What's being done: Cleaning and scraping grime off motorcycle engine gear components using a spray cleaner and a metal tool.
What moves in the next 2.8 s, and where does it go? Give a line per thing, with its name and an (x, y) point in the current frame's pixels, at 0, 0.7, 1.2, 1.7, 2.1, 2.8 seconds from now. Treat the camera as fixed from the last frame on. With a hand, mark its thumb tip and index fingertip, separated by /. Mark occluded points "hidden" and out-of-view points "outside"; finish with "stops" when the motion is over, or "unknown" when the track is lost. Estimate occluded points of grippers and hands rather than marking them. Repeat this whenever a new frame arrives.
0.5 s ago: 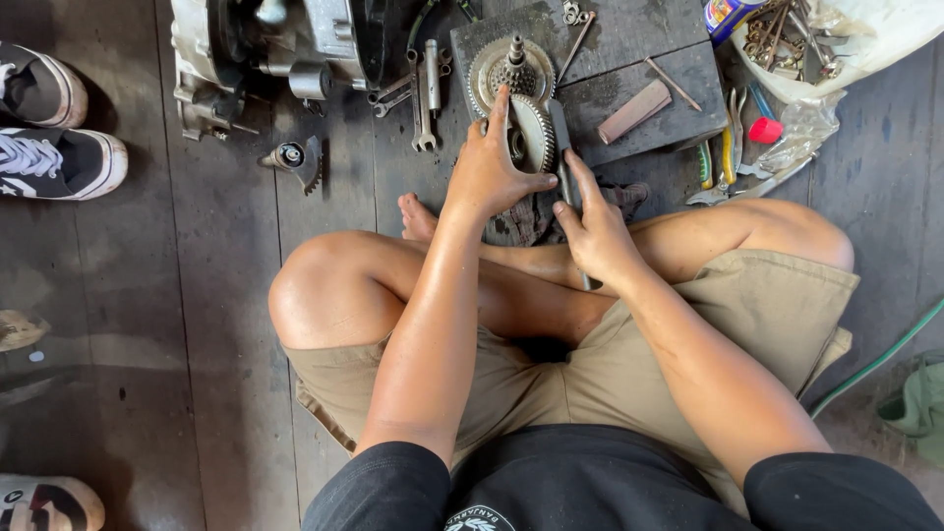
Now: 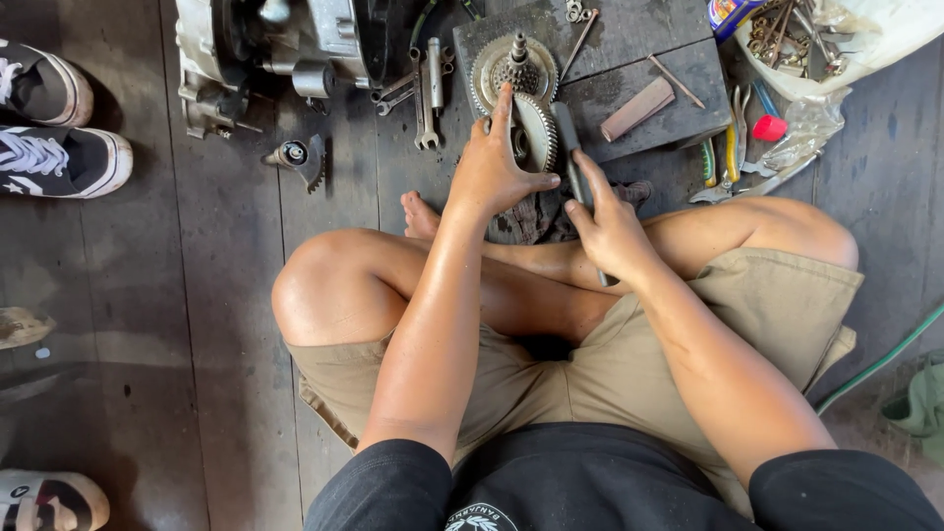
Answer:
right hand: (577, 208)/(582, 154) (577, 199)/(579, 147) (578, 201)/(579, 146) (567, 199)/(566, 137) (575, 206)/(577, 147) (576, 211)/(576, 153)

